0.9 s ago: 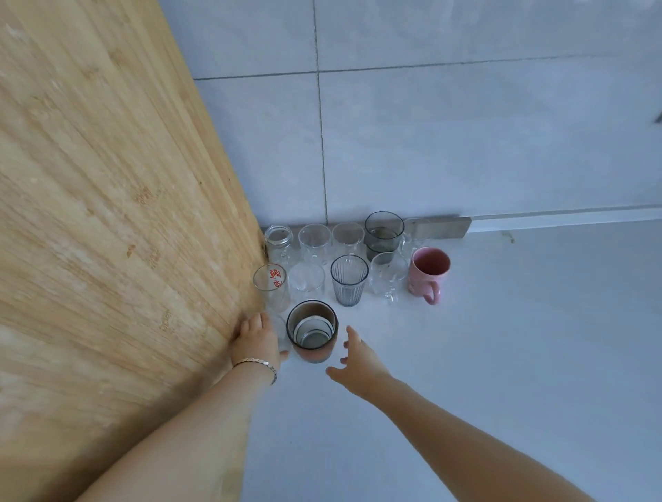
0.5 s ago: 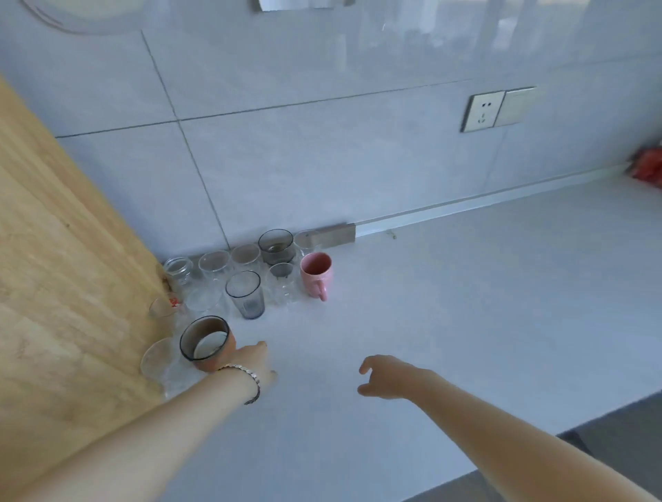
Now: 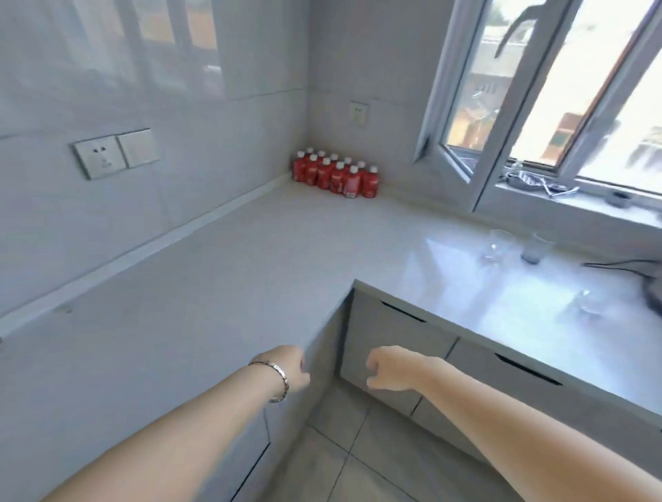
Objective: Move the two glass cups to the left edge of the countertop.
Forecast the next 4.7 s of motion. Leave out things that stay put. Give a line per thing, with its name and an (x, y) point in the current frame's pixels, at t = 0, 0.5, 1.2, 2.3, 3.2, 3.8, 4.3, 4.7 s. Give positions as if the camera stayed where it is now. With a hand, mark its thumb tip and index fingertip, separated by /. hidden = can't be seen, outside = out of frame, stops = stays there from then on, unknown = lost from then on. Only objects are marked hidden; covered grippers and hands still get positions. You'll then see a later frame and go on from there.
clear glass cup with handle: (498, 246) (498, 246) (498, 246) (499, 246) (189, 448) outside outside outside
clear faceted glass cup with handle: (588, 303) (588, 303) (588, 303) (534, 269) (257, 365) outside outside outside
left hand: (305, 370)/(299, 365) (465, 286)/(464, 287) (499, 257)/(495, 260) (505, 255)/(487, 239) (214, 448)/(145, 422) outside outside outside
right hand: (369, 375)/(371, 361) (554, 316)/(555, 311) (592, 286)/(604, 267) (545, 263)/(531, 241) (273, 381)/(223, 349) outside outside outside

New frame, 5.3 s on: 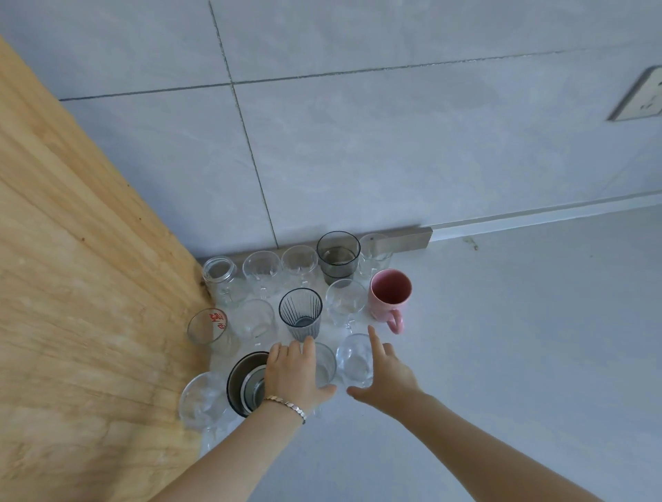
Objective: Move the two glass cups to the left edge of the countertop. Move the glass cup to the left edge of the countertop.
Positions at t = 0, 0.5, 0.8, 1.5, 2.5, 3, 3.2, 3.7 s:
clear glass cup with handle: (320, 365) (291, 356) stops
left hand: (336, 379)/(310, 329) (566, 410)/(553, 395) outside outside outside outside outside outside
right hand: (348, 386)/(371, 322) (641, 480)/(623, 452) outside unknown

